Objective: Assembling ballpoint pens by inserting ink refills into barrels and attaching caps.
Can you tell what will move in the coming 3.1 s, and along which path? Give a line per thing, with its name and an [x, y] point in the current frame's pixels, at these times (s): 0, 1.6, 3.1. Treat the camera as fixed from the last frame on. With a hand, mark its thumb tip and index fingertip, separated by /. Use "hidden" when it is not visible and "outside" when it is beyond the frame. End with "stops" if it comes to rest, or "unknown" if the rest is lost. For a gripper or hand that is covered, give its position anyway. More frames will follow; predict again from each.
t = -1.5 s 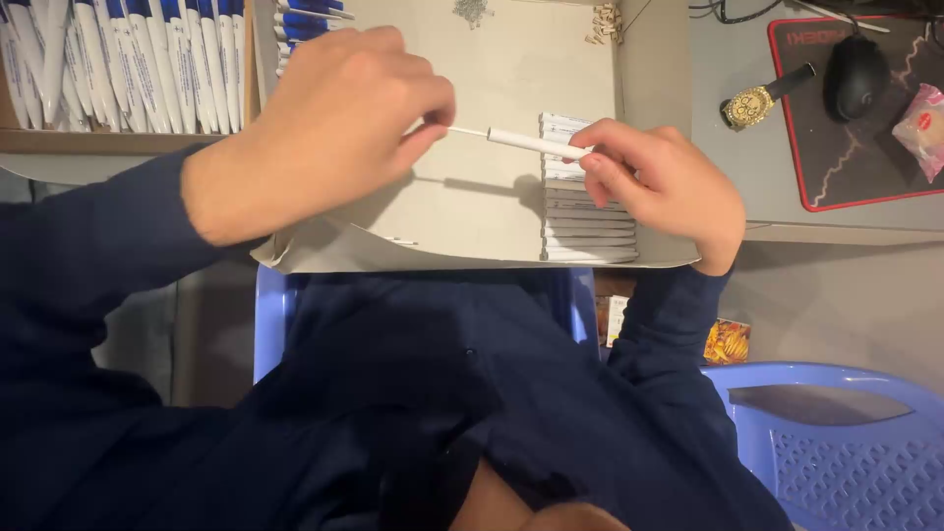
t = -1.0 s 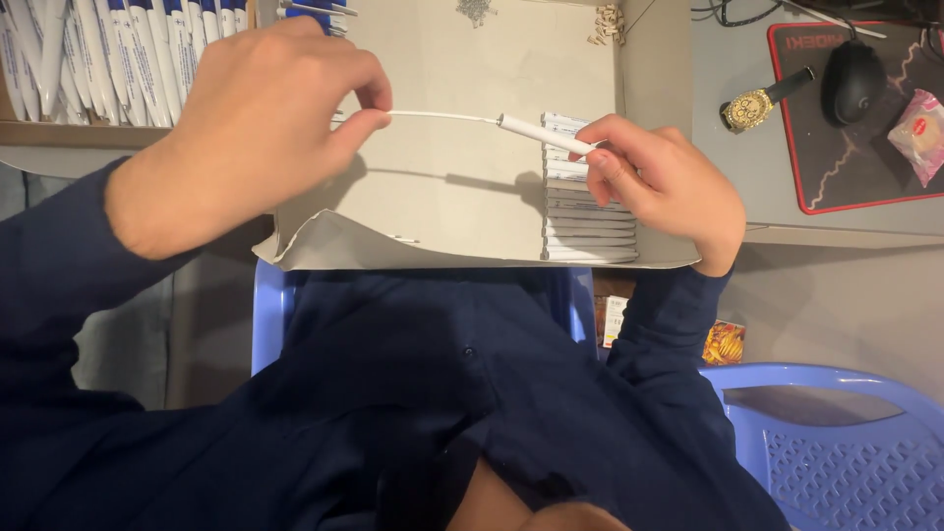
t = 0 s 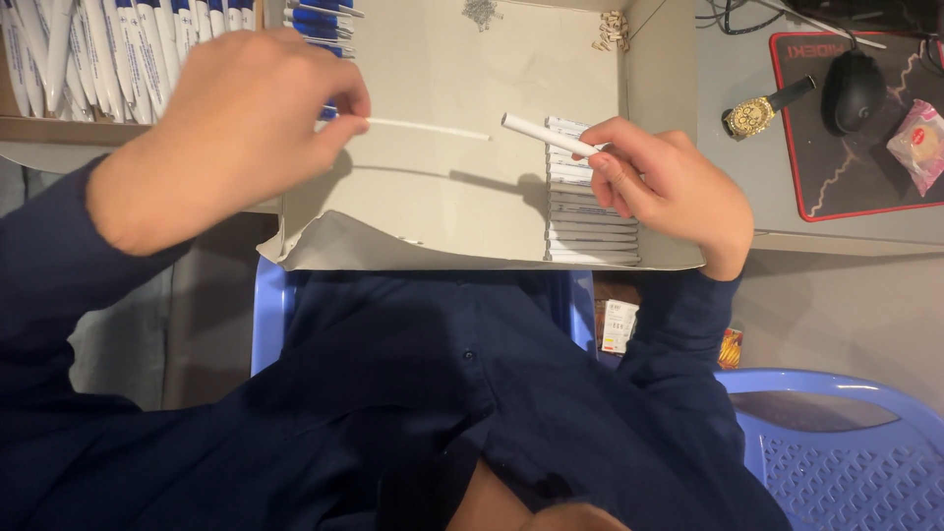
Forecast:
white pen barrel: [552, 137] [560, 31] [585, 120]
left hand: [358, 120]/[347, 120] [287, 163]/[297, 186] [316, 188]/[327, 236]
right hand: [602, 161]/[587, 159] [614, 40]/[610, 51] [605, 107]/[607, 131]

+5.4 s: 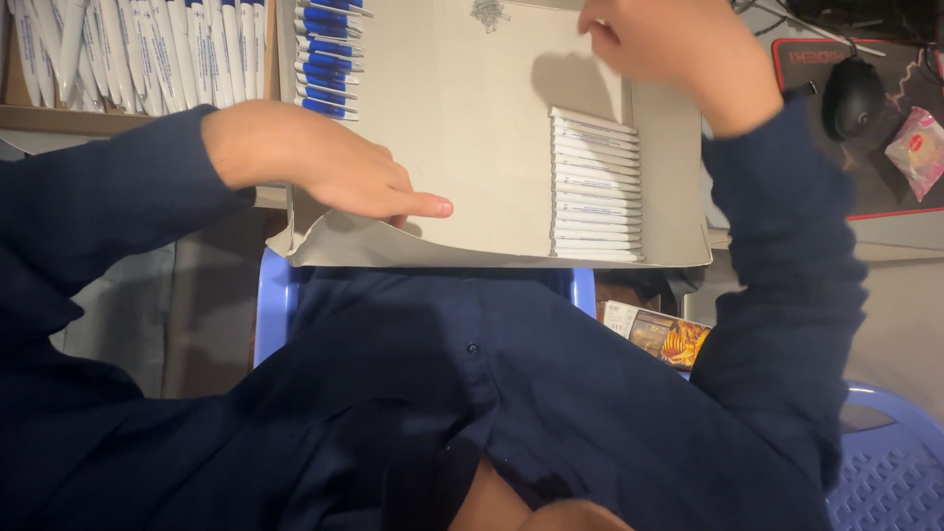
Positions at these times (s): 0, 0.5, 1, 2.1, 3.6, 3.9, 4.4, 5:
white pen with blue top: hidden hidden hidden hidden [347, 22] [490, 107] [520, 130] [511, 135]
right hand: [598, 27]/[597, 30] [602, 176]/[580, 193] [590, 181]/[572, 196] [594, 183]/[556, 194] [576, 178]/[548, 171] [553, 207]/[527, 129] [547, 196]/[540, 163] [567, 180]/[569, 174]

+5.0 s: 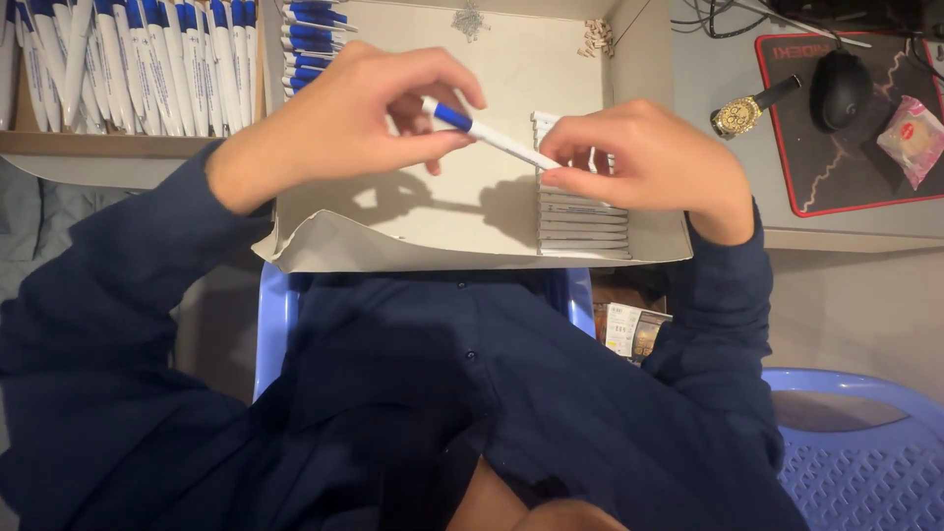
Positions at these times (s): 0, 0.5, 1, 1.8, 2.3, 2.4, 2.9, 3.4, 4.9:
white pen with blue top: [491, 137] [492, 164] [497, 168] [498, 172] [497, 173] [497, 174] [496, 176] [498, 176] [503, 164]
left hand: [468, 147]/[473, 116] [430, 174]/[441, 153] [441, 179]/[446, 166] [440, 181]/[446, 178] [445, 191]/[460, 163] [444, 195]/[459, 164] [444, 191]/[452, 170] [443, 190]/[450, 172] [438, 163]/[453, 166]
right hand: [549, 179]/[551, 173] [559, 171]/[554, 186] [564, 164]/[563, 189] [566, 166]/[566, 189] [563, 163]/[564, 189] [564, 163]/[566, 190] [561, 166]/[558, 189] [562, 172]/[554, 183] [580, 173]/[561, 167]

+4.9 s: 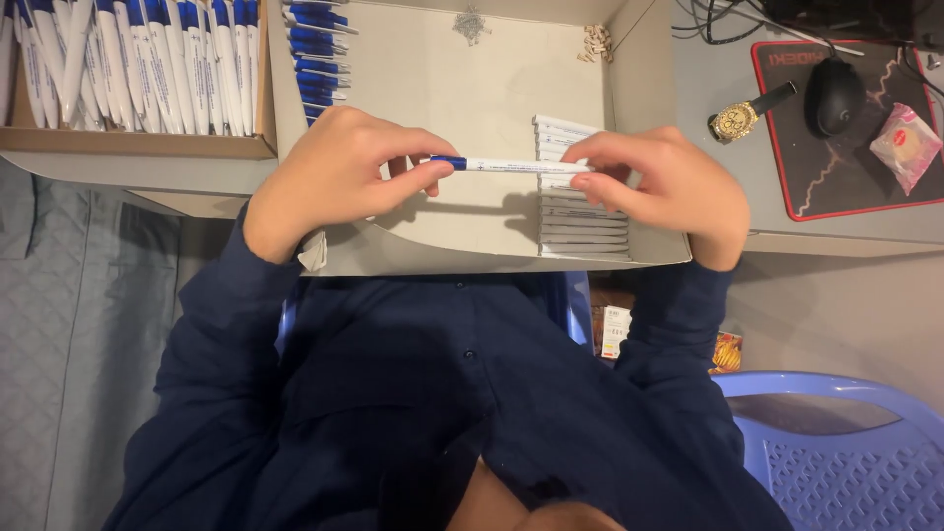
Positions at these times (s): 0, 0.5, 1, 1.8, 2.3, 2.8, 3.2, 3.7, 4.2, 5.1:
white pen with blue top: [506, 165] [500, 175] [500, 186] stops
left hand: [442, 164]/[456, 167] [440, 176]/[455, 159] [428, 191]/[438, 184] [438, 206]/[446, 195] [435, 200]/[443, 195] [436, 200]/[447, 196] [436, 198]/[449, 190] [436, 195]/[452, 193] [435, 189]/[459, 187] [441, 209]/[458, 182]
right hand: [582, 175]/[563, 169] [577, 174]/[560, 187] [574, 178]/[571, 203] [570, 178]/[566, 201] [571, 185]/[561, 196] [574, 192]/[560, 192] [572, 195]/[560, 190] [570, 196]/[560, 187] [570, 199]/[562, 185] [569, 177]/[564, 201]

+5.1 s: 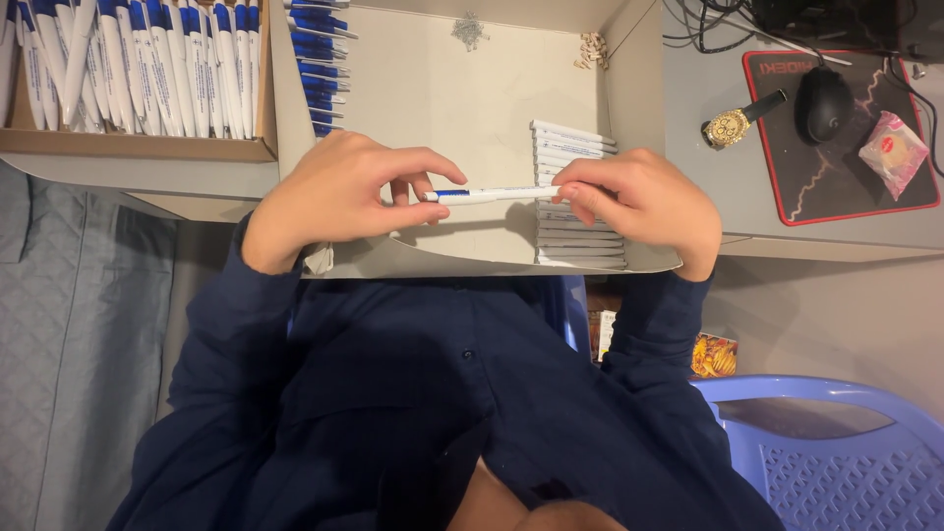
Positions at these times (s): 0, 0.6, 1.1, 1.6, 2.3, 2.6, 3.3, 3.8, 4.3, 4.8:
left hand: [441, 212]/[458, 186] [440, 206]/[454, 191] [442, 205]/[459, 188] [442, 198]/[461, 191] [434, 183]/[467, 181] [442, 210]/[462, 183] [441, 198]/[449, 195] [437, 191]/[443, 204] [439, 184]/[463, 181] [442, 195]/[465, 179]
right hand: [567, 182]/[562, 204] [569, 186]/[558, 196] [568, 195]/[557, 187] [571, 198]/[562, 184] [569, 198]/[560, 184] [569, 193]/[559, 183] [568, 185]/[560, 196] [570, 198]/[559, 185] stops

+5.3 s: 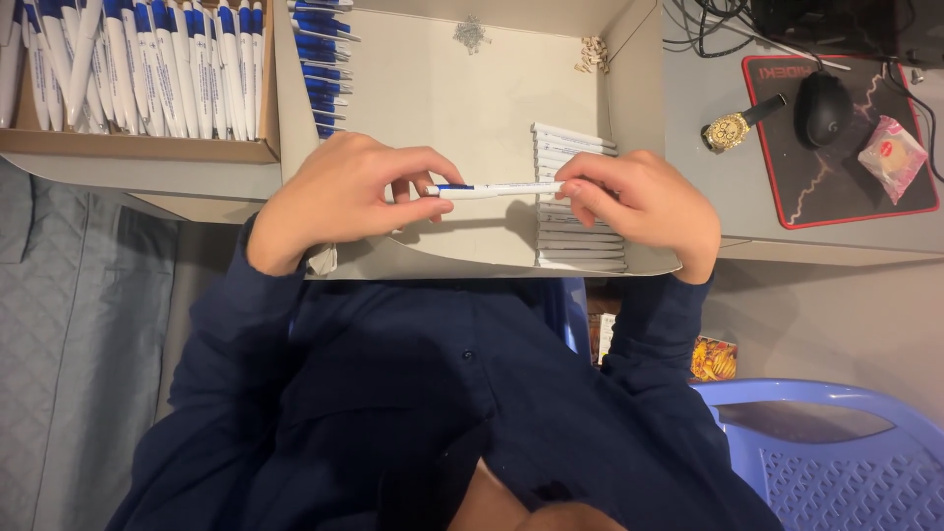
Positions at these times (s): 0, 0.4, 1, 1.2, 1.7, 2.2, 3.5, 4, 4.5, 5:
left hand: [445, 206]/[456, 187] [442, 199]/[454, 192] [440, 189]/[450, 195] [439, 189]/[449, 198] [442, 181]/[431, 214] [440, 175]/[422, 222] [441, 157]/[427, 202] [441, 190]/[453, 175] [442, 184]/[445, 188] [442, 179]/[439, 196]

